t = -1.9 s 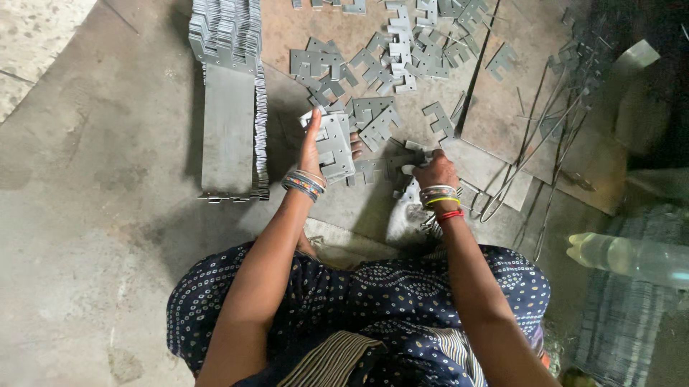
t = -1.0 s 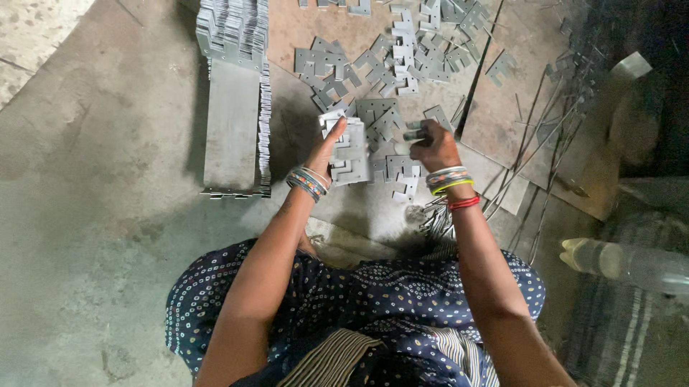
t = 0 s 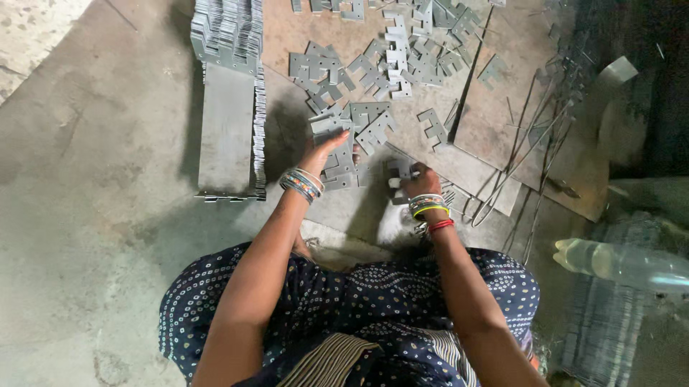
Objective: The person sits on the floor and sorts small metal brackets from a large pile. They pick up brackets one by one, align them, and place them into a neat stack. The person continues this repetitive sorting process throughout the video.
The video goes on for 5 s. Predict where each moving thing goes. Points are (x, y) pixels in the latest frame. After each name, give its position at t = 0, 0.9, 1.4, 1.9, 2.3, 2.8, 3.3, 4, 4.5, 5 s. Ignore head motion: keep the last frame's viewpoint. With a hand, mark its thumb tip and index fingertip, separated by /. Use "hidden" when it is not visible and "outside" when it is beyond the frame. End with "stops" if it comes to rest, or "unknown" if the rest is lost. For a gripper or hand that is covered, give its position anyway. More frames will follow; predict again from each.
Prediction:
stack of E-shaped metal brackets: (337, 148) (334, 161) (330, 152) (321, 151) (327, 155) (321, 148) (329, 142) (324, 150) (326, 141) (368, 195)
shiny E-shaped metal bracket: (401, 185) (327, 175) hidden hidden hidden hidden hidden hidden hidden hidden
small bunch of grey metal brackets: (371, 123) (371, 123) (371, 128) (385, 153) (379, 152) hidden hidden hidden hidden hidden
grey E-shaped metal bracket: hidden (367, 176) (367, 176) (367, 176) (367, 176) (368, 176) (382, 113) hidden hidden hidden
light grey E-shaped metal bracket: hidden hidden hidden (359, 127) (359, 127) (359, 127) (359, 127) (329, 131) hidden hidden
left hand: (347, 133)/(347, 127) (331, 116)/(350, 132) (311, 110)/(342, 130) (318, 113)/(334, 124) (312, 111)/(340, 126) (299, 106)/(328, 117) (308, 103)/(330, 110) (309, 131)/(318, 128) (336, 122)/(334, 114) (354, 200)/(363, 175)
right hand: (401, 176)/(413, 165) (428, 134)/(430, 120) (380, 134)/(372, 96) (400, 154)/(392, 142) (375, 162)/(374, 139) (371, 195)/(371, 163) (380, 128)/(383, 109) (387, 122)/(389, 114) (352, 141)/(352, 128) (365, 216)/(389, 170)

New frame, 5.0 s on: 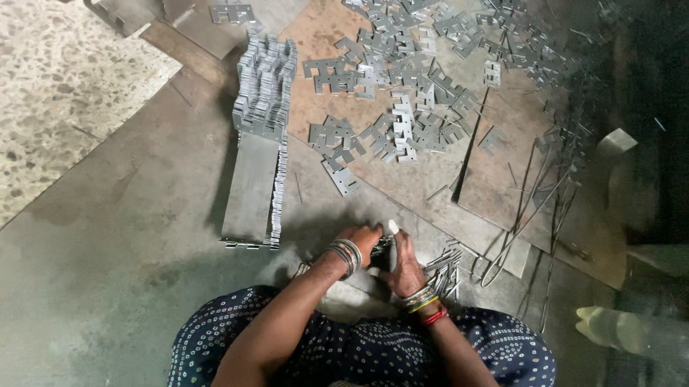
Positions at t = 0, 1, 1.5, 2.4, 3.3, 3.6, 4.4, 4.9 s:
stack of E-shaped metal brackets: (380, 250) (371, 237) (349, 221) (354, 220) (360, 222) (360, 223) (360, 229) (362, 229)
left hand: (367, 256)/(375, 232) (362, 251)/(362, 223) (327, 191)/(319, 203) (341, 257)/(336, 216) (359, 216)/(340, 199) (339, 197)/(342, 194) (334, 193)/(349, 193) (337, 196)/(354, 197)
right hand: (377, 271)/(398, 227) (372, 255)/(381, 223) (373, 235)/(374, 215) (365, 237)/(372, 213) (367, 240)/(374, 212) (365, 240)/(382, 207) (360, 248)/(388, 209) (358, 248)/(391, 211)

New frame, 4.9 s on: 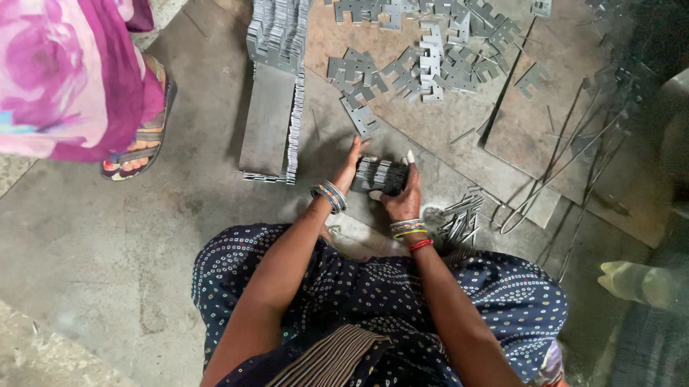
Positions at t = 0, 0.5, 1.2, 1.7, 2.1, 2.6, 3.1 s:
stack of E-shaped metal brackets: (380, 176) (380, 178) (361, 157) (221, 71) (234, 63) (256, 67) (272, 71)
long bent wire loop: (547, 177) (547, 177) (547, 177) (547, 177) (547, 177) (551, 179) (535, 151)
left hand: (357, 140)/(374, 143) (365, 144)/(369, 143) (303, 77)/(293, 69) (168, 74)/(181, 70) (185, 74)/(196, 70) (243, 80)/(246, 79) (287, 86)/(283, 86)
right hand: (375, 194)/(413, 158) (374, 196)/(401, 158) (357, 151)/(360, 150) (253, 104)/(243, 64) (273, 93)/(266, 42) (512, 213)/(541, 211) (484, 187)/(507, 181)

